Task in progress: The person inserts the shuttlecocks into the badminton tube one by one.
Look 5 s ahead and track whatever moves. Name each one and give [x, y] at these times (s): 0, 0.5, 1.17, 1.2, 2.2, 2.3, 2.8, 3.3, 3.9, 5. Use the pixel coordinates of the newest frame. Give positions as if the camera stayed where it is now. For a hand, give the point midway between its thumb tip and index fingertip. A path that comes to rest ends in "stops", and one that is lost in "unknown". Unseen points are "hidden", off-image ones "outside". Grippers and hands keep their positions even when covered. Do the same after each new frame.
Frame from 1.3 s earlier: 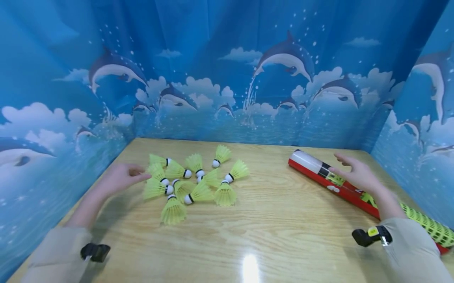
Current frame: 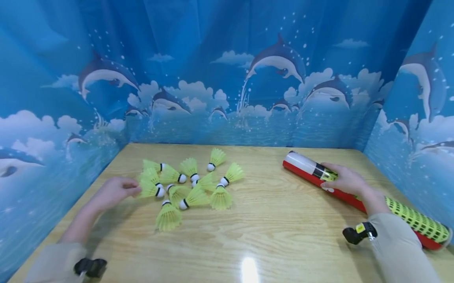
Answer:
red and green shuttlecock tube: [360, 198] [355, 193] [344, 186] [343, 186] [318, 185] [317, 185] [313, 187] stops
yellow shuttlecock: [150, 189] [155, 179] [173, 168] [174, 168] [208, 160] [212, 161] [225, 163] [233, 162] [238, 164] [241, 165]
left hand: [141, 191] [144, 179] [162, 167] [163, 167] [198, 160] [201, 161] [216, 164] [225, 168] [233, 171] [238, 175]
right hand: [320, 174] [316, 172] [308, 168] [308, 168] [289, 177] [288, 177] [284, 180] stops

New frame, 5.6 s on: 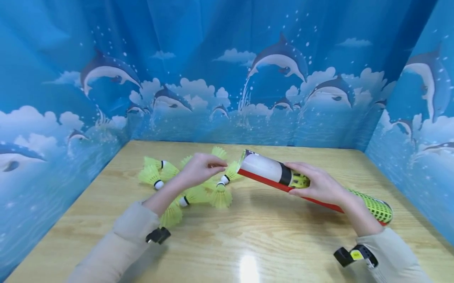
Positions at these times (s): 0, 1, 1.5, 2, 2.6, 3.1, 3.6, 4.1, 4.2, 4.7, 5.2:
yellow shuttlecock: [151, 177] [151, 177] [151, 177] [151, 177] [149, 179] [146, 179] [154, 171] [177, 165] [182, 162] [200, 162] [213, 163]
left hand: [226, 169] [169, 174] [148, 170] [141, 169] [142, 175] [139, 175] [146, 167] [169, 163] [173, 162] [191, 161] [205, 159]

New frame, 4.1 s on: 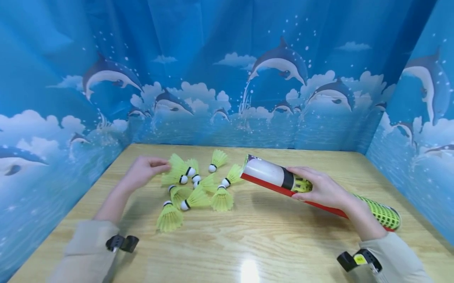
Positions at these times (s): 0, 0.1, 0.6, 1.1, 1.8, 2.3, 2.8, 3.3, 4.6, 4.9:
yellow shuttlecock: [181, 167] [186, 166] [203, 165] [217, 166] [232, 165] [237, 165] [240, 163] [242, 162] [247, 164] [246, 165]
left hand: [170, 166] [174, 165] [192, 164] [206, 162] [224, 162] [230, 164] [234, 167] [233, 170] [241, 176] [241, 176]

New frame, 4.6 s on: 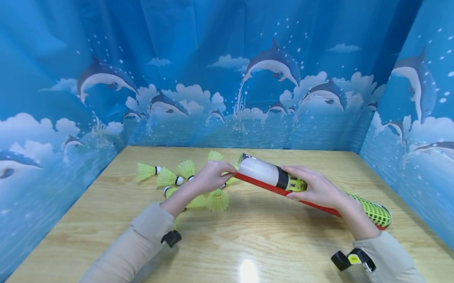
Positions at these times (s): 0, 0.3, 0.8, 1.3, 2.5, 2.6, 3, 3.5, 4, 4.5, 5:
yellow shuttlecock: [177, 222] [177, 222] [177, 222] [177, 222] [177, 222] [177, 222] [155, 219] [157, 215] [162, 211] [172, 198] [189, 184]
left hand: [236, 176] [236, 176] [231, 176] [207, 174] [168, 207] [167, 210] [165, 210] [163, 205] [166, 201] [173, 188] [188, 176]

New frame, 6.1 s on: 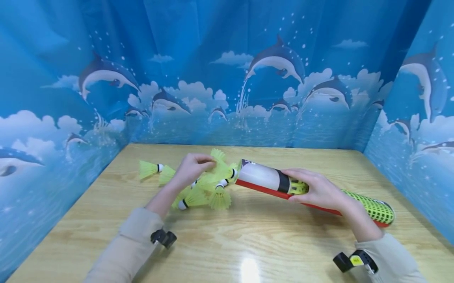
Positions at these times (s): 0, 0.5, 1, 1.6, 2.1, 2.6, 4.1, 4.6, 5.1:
yellow shuttlecock: [222, 173] [225, 171] [226, 172] [229, 173] [231, 172] [233, 173] hidden hidden hidden
left hand: [216, 163] [220, 162] [222, 165] [226, 167] [229, 169] [233, 171] [230, 168] [211, 172] [192, 177]

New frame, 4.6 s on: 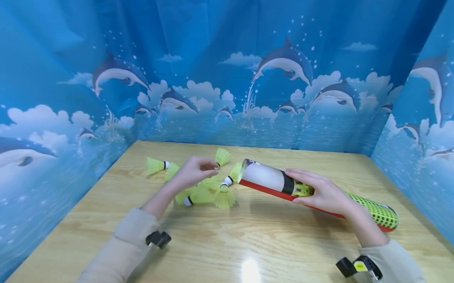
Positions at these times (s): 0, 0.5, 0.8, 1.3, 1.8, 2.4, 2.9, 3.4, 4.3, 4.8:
yellow shuttlecock: [182, 196] [182, 196] [182, 196] [182, 196] [184, 189] [181, 189] [181, 181] [192, 171] [229, 167] [234, 163]
left hand: [217, 170] [199, 175] [190, 180] [186, 184] [183, 185] [179, 183] [176, 175] [183, 165] [218, 162] [226, 161]

